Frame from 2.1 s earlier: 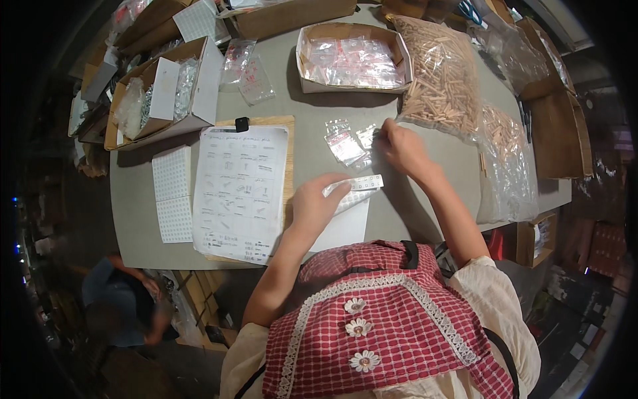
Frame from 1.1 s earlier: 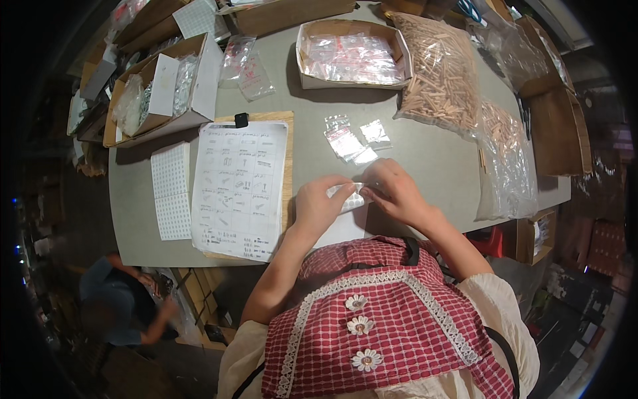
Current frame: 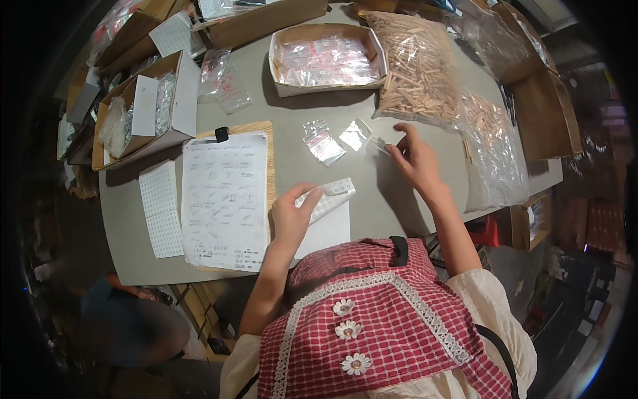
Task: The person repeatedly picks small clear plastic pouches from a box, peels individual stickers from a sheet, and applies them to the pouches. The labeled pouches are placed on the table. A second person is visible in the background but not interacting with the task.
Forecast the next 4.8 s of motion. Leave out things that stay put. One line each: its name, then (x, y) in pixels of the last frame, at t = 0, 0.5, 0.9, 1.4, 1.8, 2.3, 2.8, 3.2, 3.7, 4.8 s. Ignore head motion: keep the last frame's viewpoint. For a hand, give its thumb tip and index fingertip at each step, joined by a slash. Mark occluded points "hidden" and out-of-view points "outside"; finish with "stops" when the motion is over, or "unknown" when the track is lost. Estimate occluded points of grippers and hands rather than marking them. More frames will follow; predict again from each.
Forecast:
small clear plastic pouch: (355, 135) (355, 135) (354, 135) (356, 77) hidden hidden hidden hidden hidden hidden
small clear plastic pouch: (378, 148) (378, 143) (366, 133) (360, 81) hidden hidden hidden hidden hidden hidden
small clear plastic pouch: (325, 148) (325, 148) (325, 148) (325, 148) (326, 139) (350, 137) (350, 137) (343, 135) (366, 118) hidden
right hand: (390, 148)/(396, 135) (378, 157)/(383, 149) (373, 141)/(377, 134) (364, 79)/(369, 88) (338, 178)/(328, 142) (356, 192)/(353, 171) (351, 197)/(351, 191) (357, 137)/(362, 134) (373, 118)/(380, 123) (349, 176)/(347, 172)

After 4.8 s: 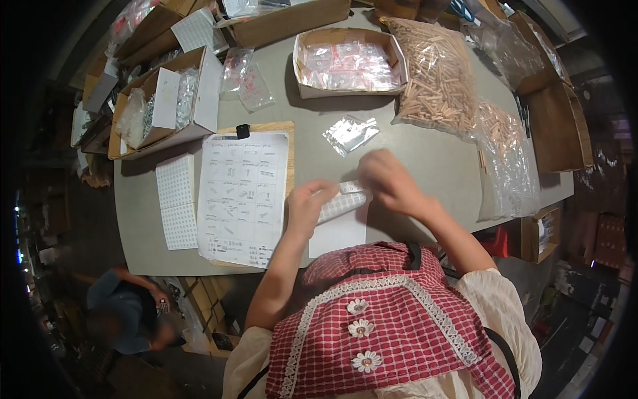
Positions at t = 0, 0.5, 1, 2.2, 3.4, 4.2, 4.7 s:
small clear plastic pouch: (358, 135) (359, 133) (372, 120) hidden hidden hidden hidden
right hand: (367, 180)/(366, 175) (380, 134)/(377, 128) (379, 129)/(383, 115) (345, 118)/(354, 108) (364, 190)/(359, 182) (363, 189)/(363, 180) (356, 139)/(348, 126)

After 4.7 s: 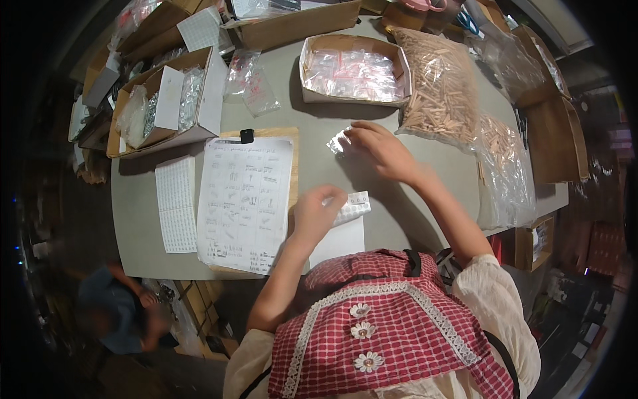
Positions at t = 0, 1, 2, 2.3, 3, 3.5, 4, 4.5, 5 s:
white sticker sheet: (345, 219) (354, 224) (341, 221) (340, 218) (343, 251) (350, 262) (343, 244) (329, 252) (348, 244)
small clear plastic pouch: (345, 143) (346, 165) (357, 152) (361, 134) hidden hidden hidden hidden hidden
left hand: (343, 195)/(341, 196) (346, 208)/(345, 207) (327, 202)/(326, 198) (325, 199)/(322, 194) (319, 238)/(304, 230) (324, 254)/(303, 246) (317, 239)/(315, 222) (305, 233)/(312, 221) (335, 223)/(335, 211)
right hand: (360, 149)/(353, 135) (352, 176)/(355, 167) (378, 147)/(373, 148) (383, 132)/(380, 109) (360, 119)/(359, 113) (361, 233)/(334, 206) (362, 219)/(345, 212) (347, 224)/(333, 216) (354, 222)/(348, 209)

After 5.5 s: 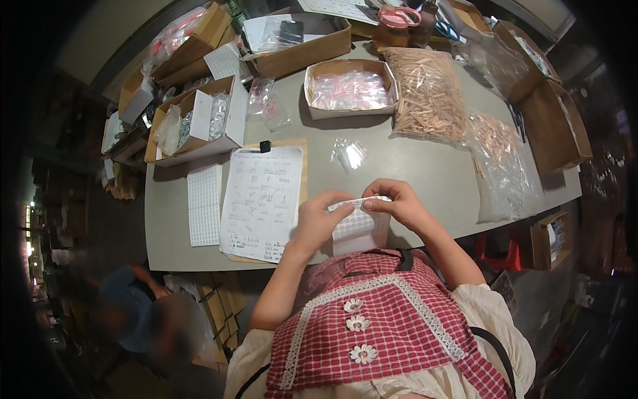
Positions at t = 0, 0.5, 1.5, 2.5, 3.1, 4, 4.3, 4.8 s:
small clear plastic pouch: hidden (351, 155) (351, 155) (373, 152) (370, 154) (403, 167) (370, 117) (293, 124)
left hand: (350, 207)/(350, 200) (344, 199)/(343, 196) (341, 194)/(338, 193) (363, 188)/(369, 171) (361, 189)/(365, 170) (357, 186)/(362, 171) (337, 180)/(338, 165) (337, 197)/(336, 192)
right hand: (365, 204)/(365, 199) (362, 199)/(361, 191) (351, 170)/(350, 166) (380, 159)/(389, 158) (376, 159)/(381, 152) (409, 167)/(415, 165) (382, 108)/(385, 111) (350, 184)/(348, 176)

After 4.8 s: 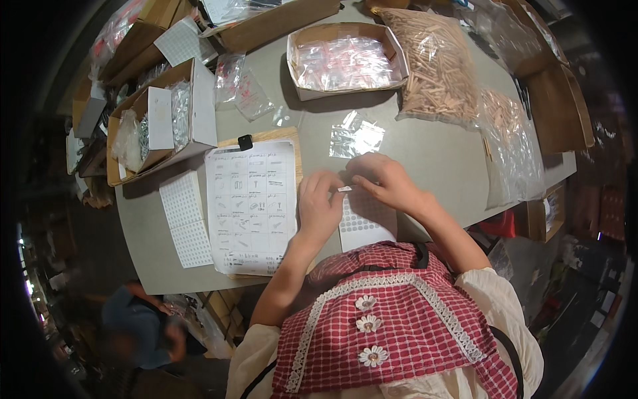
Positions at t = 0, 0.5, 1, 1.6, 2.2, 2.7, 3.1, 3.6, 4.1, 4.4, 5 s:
small clear plastic pouch: (281, 115) (281, 115) (281, 115) (281, 115) (281, 115) (281, 115) (286, 115) (271, 103) (331, 71) hidden hidden
small clear plastic pouch: (350, 122) (350, 122) (350, 122) (350, 122) (350, 122) (349, 108) (358, 99) hidden hidden hidden hidden
small clear plastic pouch: (369, 138) (369, 138) (369, 138) (365, 133) (393, 148) (398, 151) (398, 151) (410, 126) (409, 94) hidden hidden
small clear plastic pouch: hidden hidden hidden hidden hidden hidden hidden (397, 142) (397, 142) (386, 135) (392, 124)
left hand: (338, 191)/(338, 186) (336, 193)/(333, 187) (331, 192)/(333, 187) (340, 181)/(338, 165) (364, 154)/(365, 131) (359, 158)/(361, 142) (290, 119)/(286, 108) (286, 113)/(285, 116) (323, 91)/(328, 83) (339, 177)/(337, 167) (344, 189)/(341, 183)
right hand: (356, 180)/(352, 169) (353, 193)/(351, 184) (356, 196)/(348, 185) (374, 139)/(375, 137) (393, 140)/(396, 132) (362, 120)/(358, 104) (367, 107)/(372, 106) (410, 120)/(413, 117) (406, 89)/(405, 93) (369, 141)/(368, 126) (354, 193)/(355, 180)

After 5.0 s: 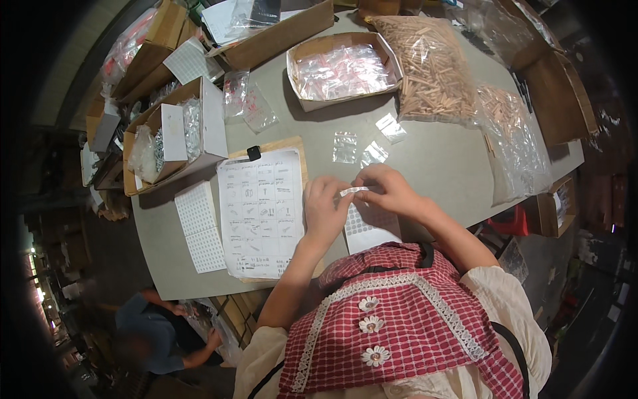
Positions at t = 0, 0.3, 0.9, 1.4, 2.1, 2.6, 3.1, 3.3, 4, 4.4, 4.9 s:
small clear plastic pouch: (345, 147) (345, 147) (345, 147) (345, 147) (345, 147) (372, 126) (365, 126) stops
left hand: (350, 194)/(346, 189) (349, 196)/(345, 194) (345, 198)/(350, 192) (343, 202)/(341, 199) (342, 201)/(338, 199) (350, 198)/(349, 185) (367, 197)/(368, 188) (375, 198)/(374, 192) (361, 190)/(357, 190) (359, 192)/(356, 187) (351, 189)/(349, 180)
right hand: (358, 197)/(359, 185) (362, 194)/(362, 186) (374, 158)/(377, 152) (353, 203)/(355, 195) (351, 166)/(353, 160) (367, 148)/(370, 138) (389, 200)/(389, 191) (390, 201)/(388, 190) (399, 127)/(401, 125) (406, 133)/(414, 127) (407, 144)/(401, 131)

